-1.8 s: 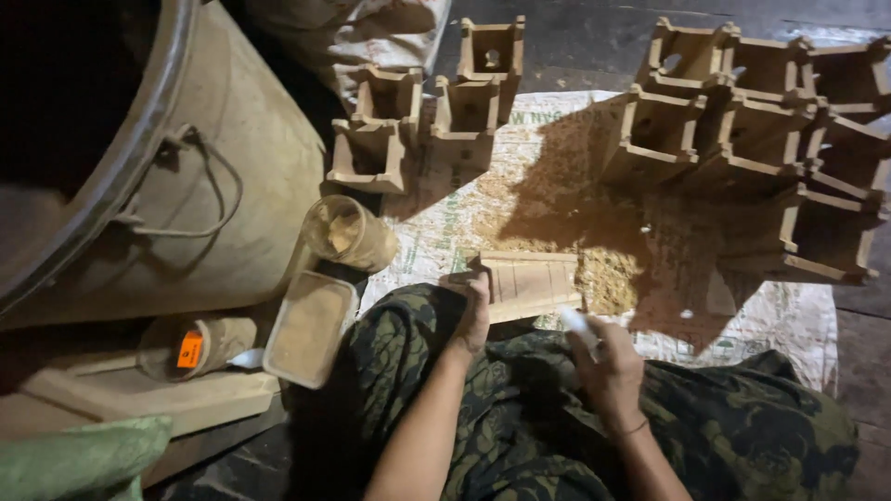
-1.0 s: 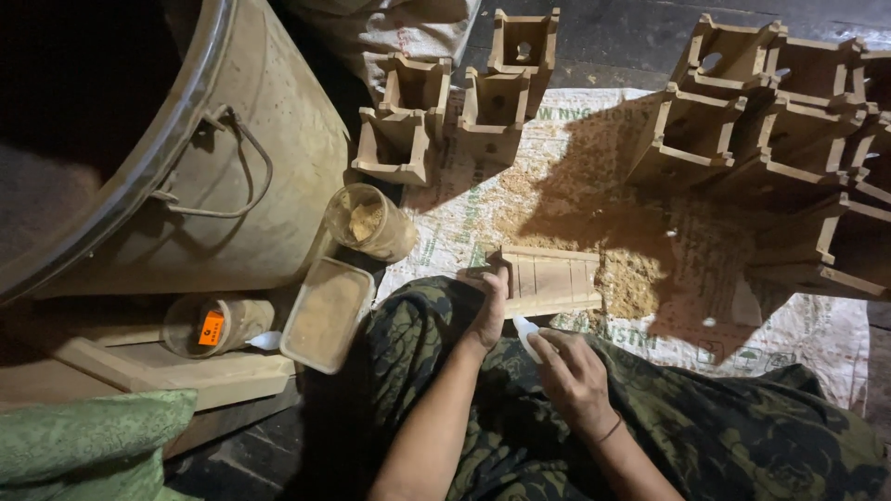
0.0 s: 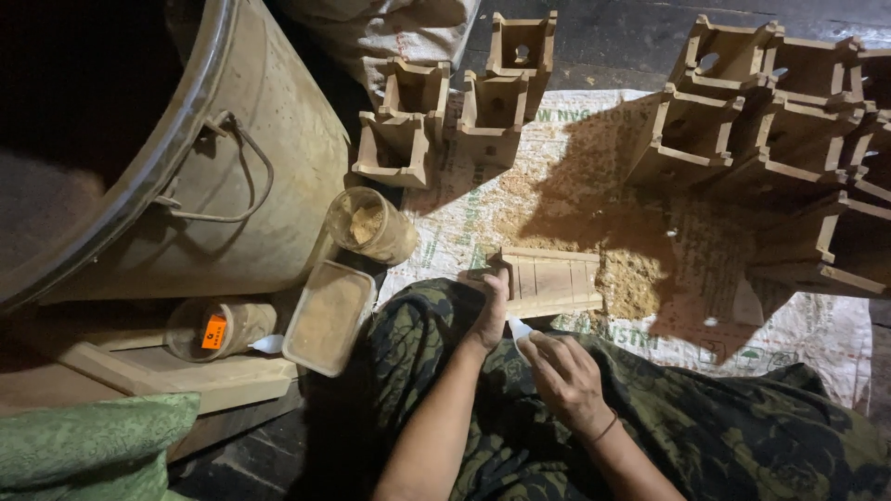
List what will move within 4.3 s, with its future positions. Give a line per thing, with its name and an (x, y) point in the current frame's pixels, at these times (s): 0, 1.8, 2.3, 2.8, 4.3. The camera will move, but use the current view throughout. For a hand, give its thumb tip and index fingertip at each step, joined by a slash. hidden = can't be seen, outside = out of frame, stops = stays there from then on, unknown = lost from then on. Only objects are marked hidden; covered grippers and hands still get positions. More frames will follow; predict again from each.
small white glue bottle: (521, 335) (544, 331) (552, 329) (561, 330) (582, 324)
left hand: (477, 274)/(485, 254) (472, 275)/(487, 269) (476, 276)/(463, 277) (490, 284)/(479, 272) (478, 276)/(467, 270)
right hand: (532, 352)/(521, 340) (558, 349)/(547, 337) (560, 346)/(554, 333) (571, 341)/(560, 329) (595, 337)/(584, 327)

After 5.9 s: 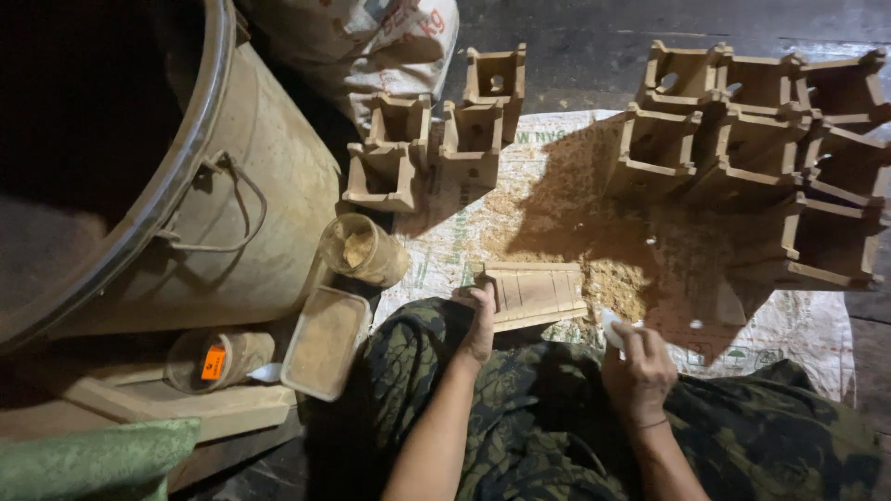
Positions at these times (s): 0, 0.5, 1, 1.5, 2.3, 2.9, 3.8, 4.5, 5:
tapered wooden box: (532, 294) (528, 293) (532, 293) (530, 296) (507, 254) (523, 262) (536, 271) (552, 270) (571, 278)
small white glue bottle: (613, 327) (614, 325) (609, 328) (624, 327) (682, 281) (688, 280) (698, 279) stops
left hand: (477, 295)/(468, 285) (457, 293)/(464, 279) (474, 287)/(483, 280) (479, 292)/(484, 281) (511, 283)/(493, 252) (515, 301)/(509, 306) (510, 305)/(534, 296) (555, 311)/(509, 230) (577, 315)/(537, 234)
right hand: (622, 337)/(614, 328) (619, 330)/(619, 327) (632, 337)/(614, 331) (626, 330)/(634, 331) (662, 294)/(685, 276) (671, 303)/(697, 269) (640, 288)/(641, 279) (596, 302)/(586, 300) (624, 266)/(614, 255)

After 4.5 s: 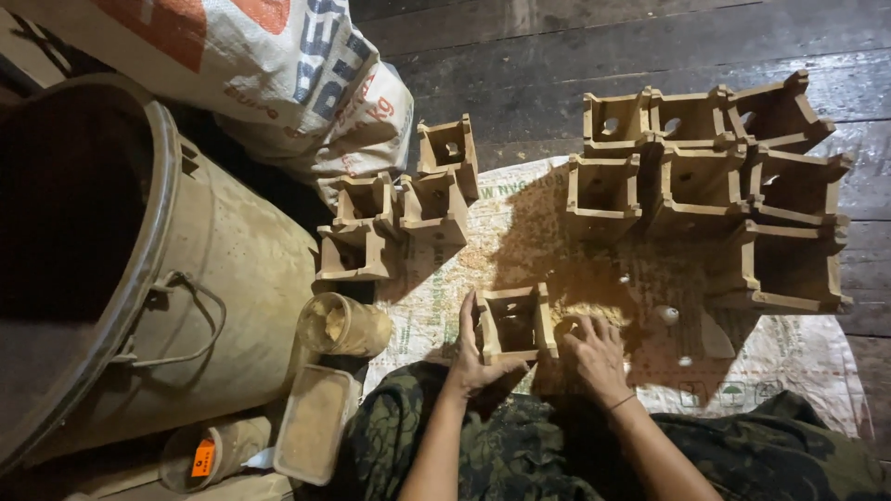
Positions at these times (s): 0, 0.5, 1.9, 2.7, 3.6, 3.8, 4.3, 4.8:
tapered wooden box: (514, 324) (524, 335) (523, 344) (524, 345) (521, 344) (519, 343) (511, 338) (524, 342)
left hand: (521, 367)/(468, 289) (535, 373)/(485, 295) (533, 383)/(485, 305) (534, 385)/(487, 307) (529, 383)/(483, 305) (528, 381)/(481, 304) (522, 372)/(472, 301) (535, 381)/(486, 304)
right hand: (578, 345)/(567, 344) (599, 305)/(587, 295) (571, 334)/(565, 321) (580, 331)/(566, 328) (576, 332)/(557, 320) (574, 333)/(550, 322) (596, 338)/(591, 333) (583, 333)/(566, 321)

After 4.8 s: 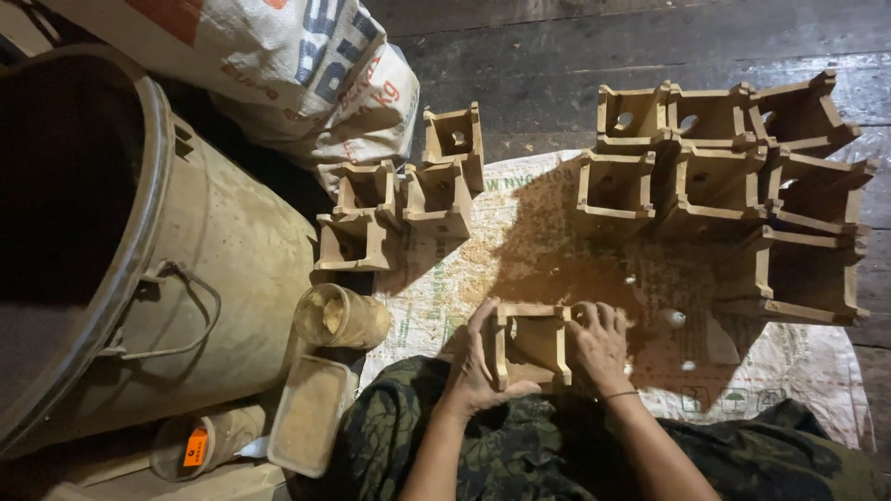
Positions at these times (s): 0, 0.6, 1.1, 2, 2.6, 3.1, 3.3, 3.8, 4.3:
tapered wooden box: (529, 345) (537, 352) (534, 354) (535, 354) (527, 340) (501, 326) (501, 326) (508, 330) (518, 334)
left hand: (539, 385)/(492, 305) (560, 389)/(513, 316) (559, 394)/(515, 316) (561, 387)/(516, 316) (540, 383)/(485, 303) (514, 364)/(452, 294) (515, 365)/(455, 297) (519, 371)/(466, 298) (525, 373)/(475, 297)
right hand: (585, 334)/(568, 322) (550, 332)/(554, 322) (539, 338)/(541, 327) (541, 325)/(546, 314) (597, 323)/(597, 319) (585, 352)/(581, 348) (585, 357)/(585, 347) (563, 364)/(560, 356) (552, 361)/(557, 354)

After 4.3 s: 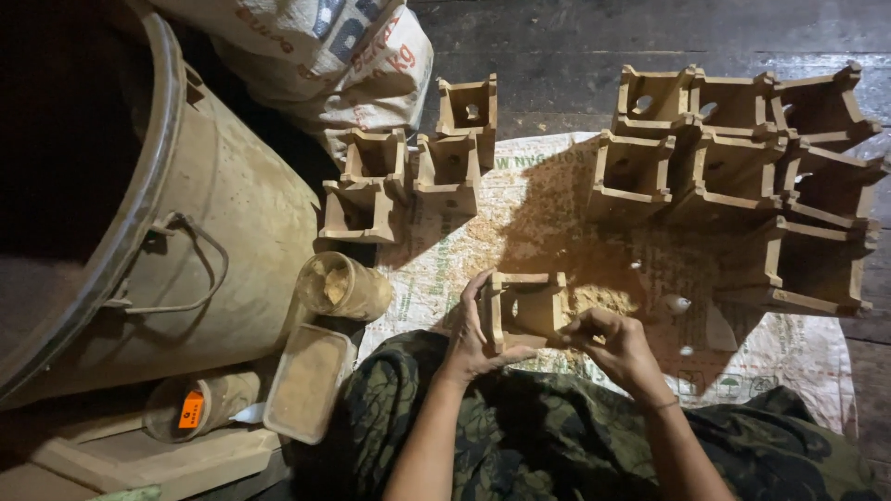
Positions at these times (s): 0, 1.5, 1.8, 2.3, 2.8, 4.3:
left hand: (532, 351)/(485, 274) (533, 354)/(478, 269) (536, 357)/(487, 273) (511, 316)/(498, 278) (511, 320)/(492, 278) (539, 355)/(485, 274)
right hand: (559, 340)/(564, 334) (593, 333)/(583, 327) (578, 330)/(575, 327) (528, 349)/(518, 342) (531, 358)/(515, 348) (665, 319)/(694, 331)

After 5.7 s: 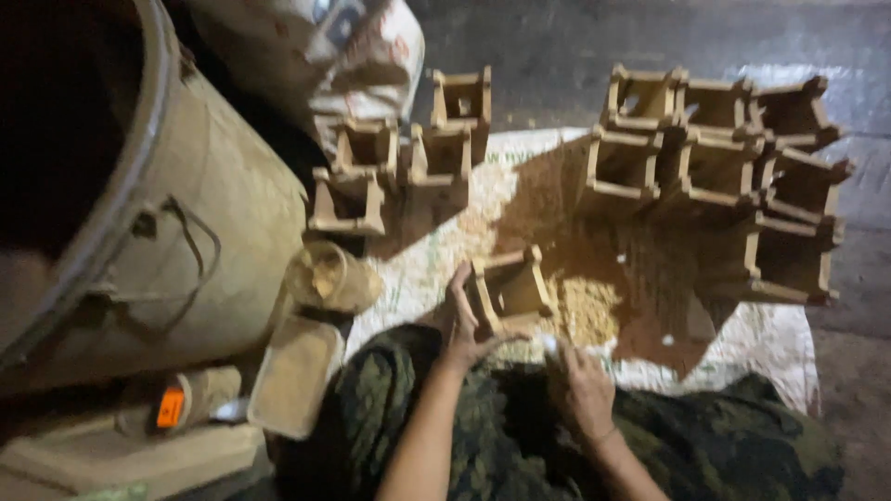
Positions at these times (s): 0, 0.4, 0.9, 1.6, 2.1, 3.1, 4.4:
tapered wooden box: (508, 289) (509, 289) (511, 289) (510, 290) (512, 291) (511, 290) (523, 300)
small white glue bottle: (551, 345) (562, 345) (581, 337) (572, 336) (572, 337) (584, 333) (576, 290)
right hand: (548, 362)/(554, 340) (554, 353)/(565, 338) (580, 342)/(589, 326) (571, 340)/(578, 327) (573, 340)/(576, 331) (583, 336)/(591, 328) (572, 289)/(579, 280)

